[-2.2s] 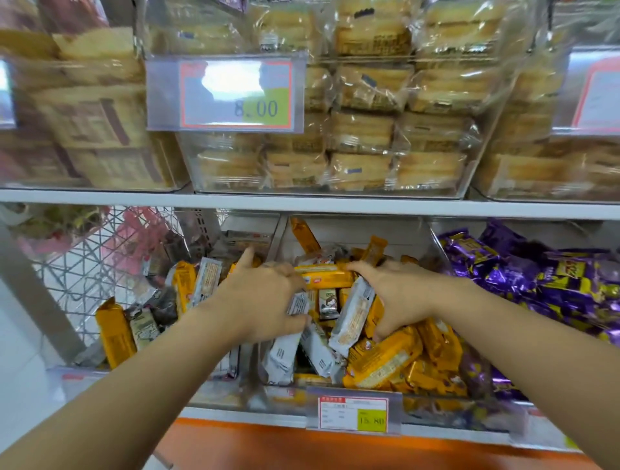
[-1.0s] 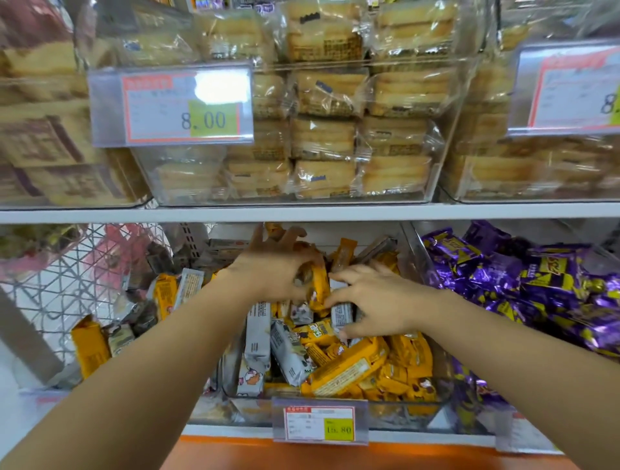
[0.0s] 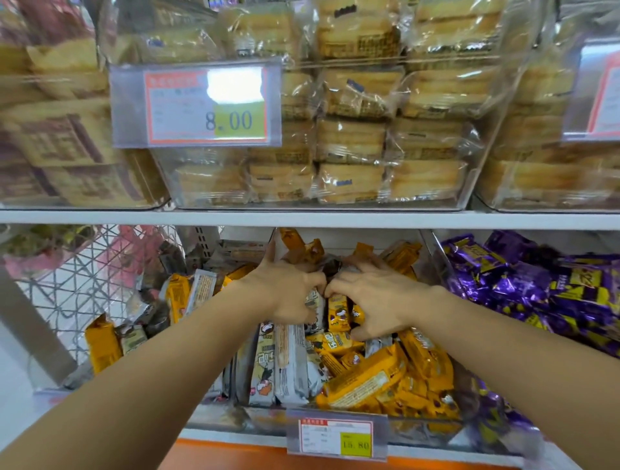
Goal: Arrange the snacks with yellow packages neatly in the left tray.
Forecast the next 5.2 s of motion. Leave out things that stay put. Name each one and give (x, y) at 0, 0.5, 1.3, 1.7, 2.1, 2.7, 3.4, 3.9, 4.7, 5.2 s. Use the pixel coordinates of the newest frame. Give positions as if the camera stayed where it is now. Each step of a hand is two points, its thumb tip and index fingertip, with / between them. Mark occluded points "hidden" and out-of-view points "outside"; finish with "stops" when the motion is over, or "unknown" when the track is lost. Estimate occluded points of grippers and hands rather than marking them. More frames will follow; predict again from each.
white snack bar: (291, 363) (291, 363) (297, 351) (330, 307) (292, 305) (232, 304) (228, 313) (263, 314) (160, 319) (124, 306)
yellow snack bar: (363, 378) (363, 378) (363, 378) (363, 378) (376, 326) (319, 359) hidden hidden hidden hidden
bunch of yellow snack bars: hidden hidden hidden hidden hidden hidden (321, 354) (348, 301) (173, 307) (163, 300)
left hand: (317, 310)/(324, 287) (319, 309)/(337, 283) (293, 355)/(299, 308) (323, 304)/(306, 275) (290, 306)/(290, 273) (231, 309)/(208, 304) (223, 322)/(201, 314) (265, 326)/(246, 314) (158, 326)/(164, 297) (144, 344)/(151, 305)
right hand: (348, 337)/(325, 293) (374, 349)/(347, 300) (345, 285)/(335, 265) (367, 353)/(355, 334) (377, 324)/(371, 291) (318, 356)/(307, 323) (332, 394)/(309, 325) (337, 328)/(342, 266) (177, 341)/(157, 254) (162, 306)/(159, 259)

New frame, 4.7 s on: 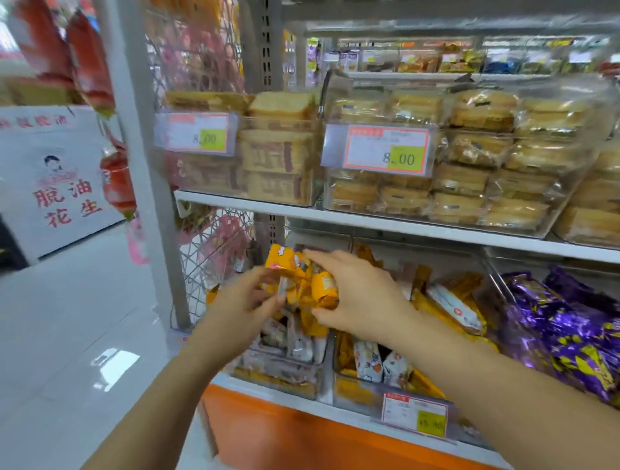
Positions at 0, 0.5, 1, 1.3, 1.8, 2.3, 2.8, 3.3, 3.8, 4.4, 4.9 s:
white snack bar: (282, 289) (234, 279) hidden hidden hidden hidden hidden hidden hidden hidden hidden
bunch of yellow snack bars: (304, 278) (266, 280) (272, 271) hidden hidden hidden hidden hidden hidden hidden hidden
yellow snack bar: hidden (281, 326) (287, 294) (291, 256) (286, 250) (293, 256) stops
white snack bar: hidden hidden hidden hidden (237, 270) (255, 267) (404, 324) hidden hidden hidden hidden
white snack bar: hidden hidden hidden (290, 277) (292, 278) (304, 273) (435, 313) stops
left hand: (285, 293)/(290, 272) (251, 311)/(257, 283) (257, 284)/(265, 271) (250, 287)/(254, 260) (243, 287)/(245, 267) (263, 275)/(253, 258) (397, 324)/(409, 289) (335, 318)/(345, 314) (332, 323)/(347, 315) stops
right hand: (304, 304)/(297, 239) (267, 284)/(265, 249) (287, 291)/(281, 273) (292, 260)/(309, 249) (297, 278)/(276, 266) (301, 288)/(299, 265) (436, 334)/(423, 305) (365, 354)/(365, 354) (363, 380)/(340, 331) (353, 369)/(340, 324) (354, 360)/(343, 339)

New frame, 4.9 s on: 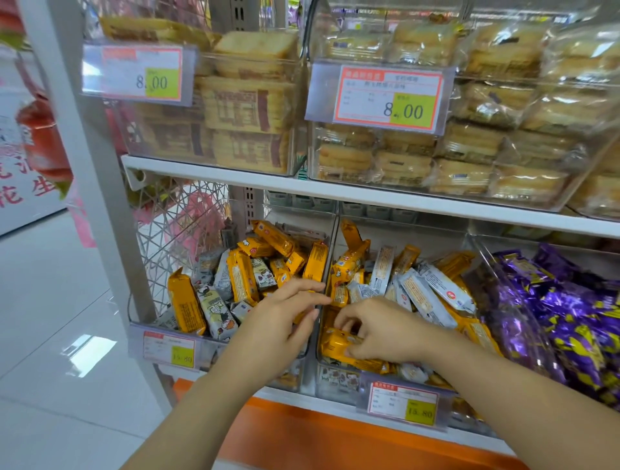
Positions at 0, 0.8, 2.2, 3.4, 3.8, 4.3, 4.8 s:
bunch of yellow snack bars: (344, 347) (337, 345) (278, 250) hidden hidden hidden hidden
bunch of white snack bars: (217, 312) (217, 312) (210, 310) (242, 238) (226, 250) (397, 303) hidden
white snack bar: hidden hidden hidden (199, 302) (201, 280) (358, 290) hidden
left hand: (317, 309)/(334, 299) (315, 310)/(332, 301) (184, 305)/(193, 272) (197, 315)/(210, 286) (218, 278)/(219, 261) (370, 299)/(364, 261) (463, 341)/(481, 337)
right hand: (341, 349)/(329, 326) (335, 355)/(337, 334) (204, 332)/(200, 276) (234, 263)/(247, 219) (249, 289)/(229, 238) (394, 306)/(389, 257) (507, 323)/(489, 307)

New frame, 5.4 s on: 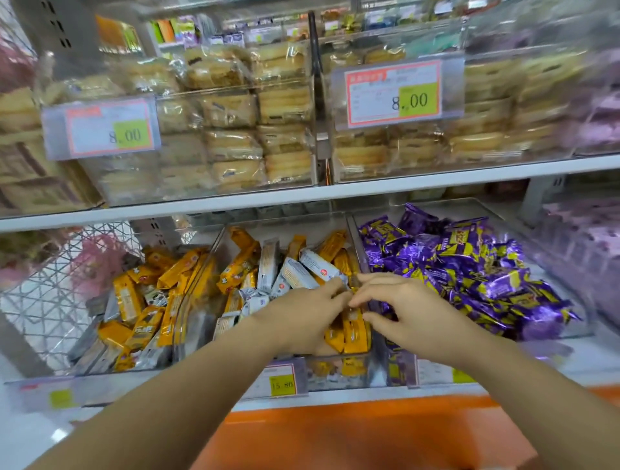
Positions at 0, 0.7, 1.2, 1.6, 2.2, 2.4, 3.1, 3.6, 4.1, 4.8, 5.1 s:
bunch of yellow snack bars: (335, 331) (340, 288) (263, 295) (217, 302) (119, 283) (54, 294) (8, 302) outside outside (102, 344) (102, 344)
yellow snack bar: (355, 329) (355, 329) (355, 329) (326, 328) (230, 285) (136, 302) (109, 298) hidden hidden hidden hidden
bunch of white snack bars: hidden hidden hidden hidden hidden hidden (80, 357) (92, 355) (52, 305) (134, 300) (134, 299)
white snack bar: hidden hidden hidden hidden hidden hidden hidden hidden hidden (83, 327) (72, 321)
left hand: (341, 358)/(353, 293) (345, 295)/(351, 265) (242, 298)/(242, 279) (194, 315)/(188, 294) (102, 304)/(80, 288) (41, 315)/(20, 298) outside outside outside (47, 346)/(70, 321) (76, 346)/(87, 342)
right hand: (358, 312)/(341, 300) (367, 307)/(349, 295) (334, 306)/(317, 300) (306, 348)/(299, 324) (207, 287)/(200, 280) (129, 302)/(124, 295) (85, 366)/(57, 352) (103, 365)/(65, 345) (47, 336)/(29, 286) (124, 317)/(117, 271) (122, 316)/(115, 274)

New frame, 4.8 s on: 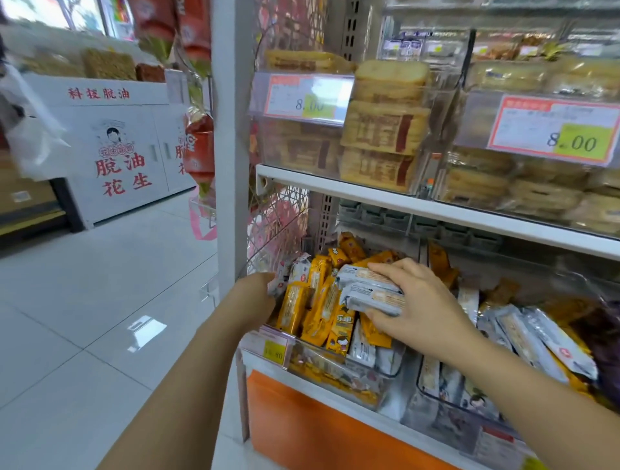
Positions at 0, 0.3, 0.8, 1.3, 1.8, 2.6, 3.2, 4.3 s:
bunch of white snack bars: (371, 290) (370, 289) (398, 285) (525, 331) (528, 331) (528, 331) hidden hidden
white snack bar: (277, 285) (280, 278) (284, 264) (487, 302) (462, 329) (462, 329) hidden hidden
yellow snack bar: hidden hidden hidden (606, 438) (606, 438) outside (400, 284) hidden
left hand: (262, 293)/(275, 276) (269, 300)/(273, 298) (282, 273)/(287, 255) (485, 314)/(492, 284) (612, 396)/(614, 380) outside (390, 290)/(406, 266) (329, 322)/(334, 322)
right hand: (363, 304)/(362, 255) (360, 302)/(358, 257) (389, 302)/(395, 255) (524, 316)/(518, 300) outside outside (463, 320)/(444, 306) (348, 323)/(350, 305)

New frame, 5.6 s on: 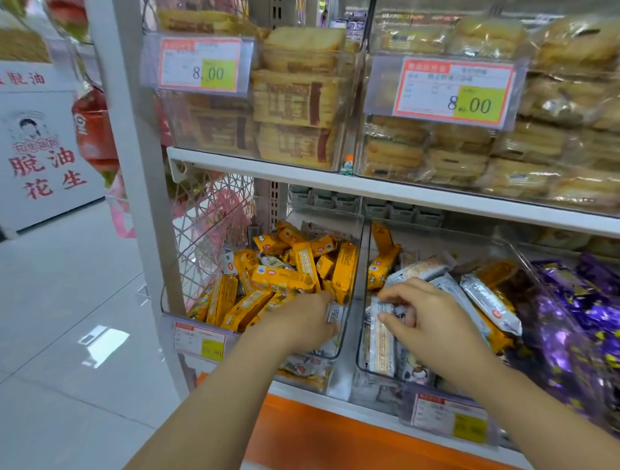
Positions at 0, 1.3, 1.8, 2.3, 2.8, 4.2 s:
white snack bar: (385, 325) (407, 339) (407, 339) hidden hidden hidden
white snack bar: hidden (324, 316) (328, 300) (462, 296) (478, 332) hidden
left hand: (339, 321)/(337, 290) (320, 333)/(312, 343) (343, 296)/(352, 275) (444, 292)/(449, 263) (454, 301)/(458, 266) (541, 359)/(542, 337)
right hand: (376, 310)/(371, 294) (389, 302)/(387, 275) (378, 314)/(383, 272) (462, 319)/(485, 271) (515, 324)/(512, 302) (578, 338)/(563, 318)

